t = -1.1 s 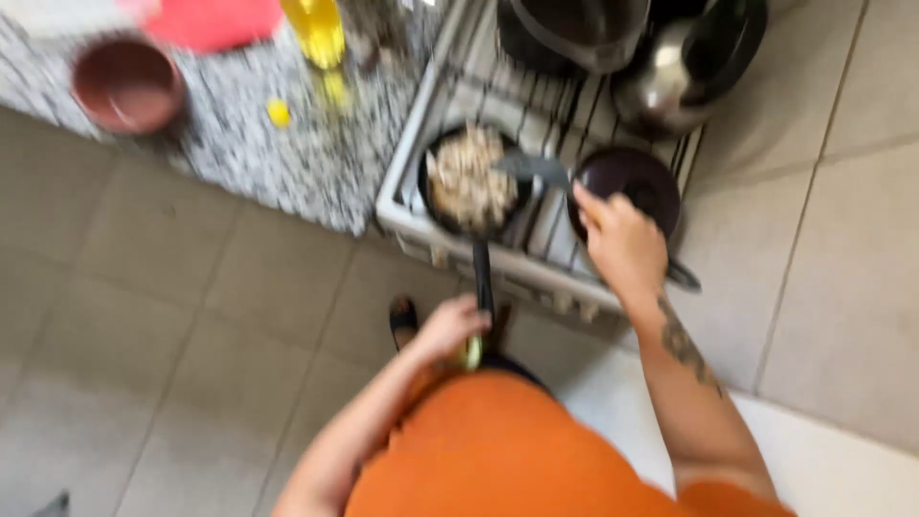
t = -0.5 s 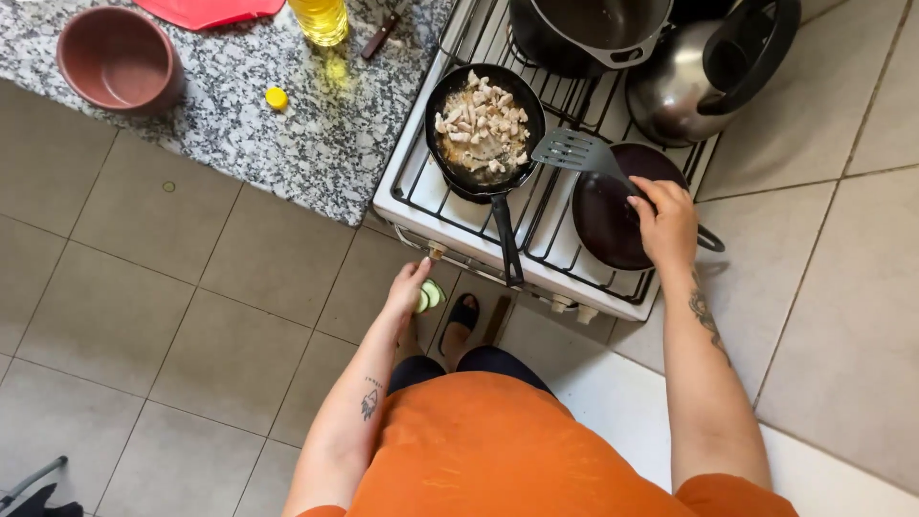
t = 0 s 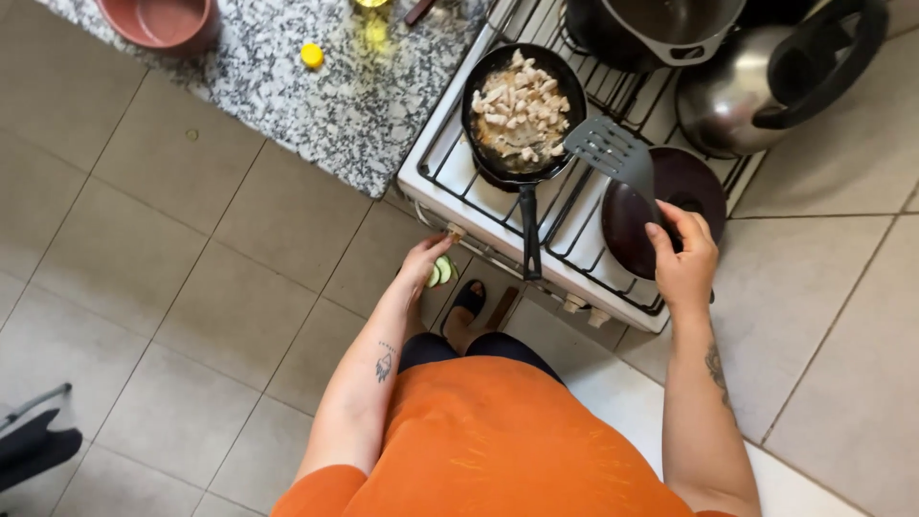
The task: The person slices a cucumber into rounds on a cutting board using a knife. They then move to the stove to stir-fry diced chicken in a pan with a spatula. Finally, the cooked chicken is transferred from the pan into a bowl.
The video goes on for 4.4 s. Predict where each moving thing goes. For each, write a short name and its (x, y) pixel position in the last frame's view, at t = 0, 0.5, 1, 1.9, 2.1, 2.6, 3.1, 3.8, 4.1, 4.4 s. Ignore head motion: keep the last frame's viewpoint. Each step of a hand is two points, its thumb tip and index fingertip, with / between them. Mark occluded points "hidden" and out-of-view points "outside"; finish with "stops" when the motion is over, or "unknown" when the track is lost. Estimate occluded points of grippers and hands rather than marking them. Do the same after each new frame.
black frying pan: (524, 115) (524, 115) (524, 115) (524, 115) (524, 115) (497, 147) outside outside outside outside
gray slotted spatula: (639, 172) (633, 160) (639, 143) (549, 159) (561, 166) (569, 246) (273, 46) outside outside outside
stack of cucumber slices: (439, 271) (443, 275) (446, 278) (361, 109) (350, 83) (339, 93) stops
diced chicken: (521, 108) (521, 108) (521, 108) (521, 108) (521, 108) (495, 144) outside outside outside outside
left hand: (453, 235)/(444, 235) (461, 243)/(448, 235) (455, 241)/(446, 249) (351, 106)/(342, 77) (360, 94)/(333, 33) (459, 225)/(466, 242) (36, 116)/(74, 150) outside outside outside
right hand: (653, 222)/(661, 203) (647, 206)/(653, 188) (656, 194)/(661, 177) (511, 228)/(538, 228) (510, 232)/(539, 230) (528, 264)/(545, 275) (317, 106)/(298, 55) outside outside outside

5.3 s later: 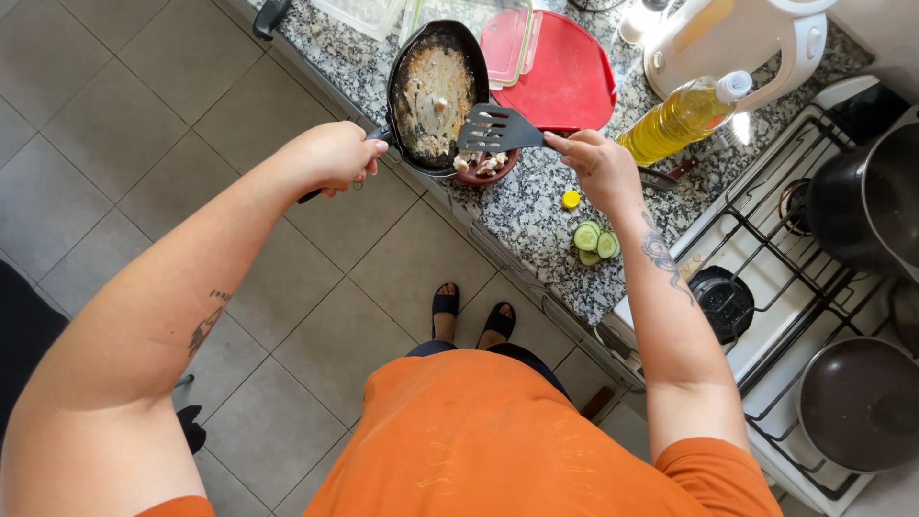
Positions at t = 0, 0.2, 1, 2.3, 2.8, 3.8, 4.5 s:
black frying pan: (438, 98) (439, 96) (462, 105) (476, 206) (765, 330) (744, 307) (744, 307)
gray slotted spatula: (534, 136) (530, 112) (518, 162) (672, 201) (817, 340) (780, 272) hidden
reddish-brown bowl: (487, 155) (487, 155) (487, 155) (487, 155) (487, 155) (487, 155) (374, 126)
diced chicken: (481, 159) (481, 146) (481, 146) (481, 146) (481, 146) (481, 146) (383, 136)
left hand: (378, 148)/(368, 176) (376, 148)/(362, 177) (396, 162)/(367, 169) (393, 276)/(398, 292) (711, 365)/(682, 366) (472, 164)/(466, 164) (318, 110)/(317, 110)
right hand: (563, 155)/(544, 135) (555, 143)/(540, 119) (545, 200)/(523, 168) (693, 280)/(698, 247) (819, 381)/(831, 366) (507, 176)/(532, 163) (401, 144)/(409, 114)

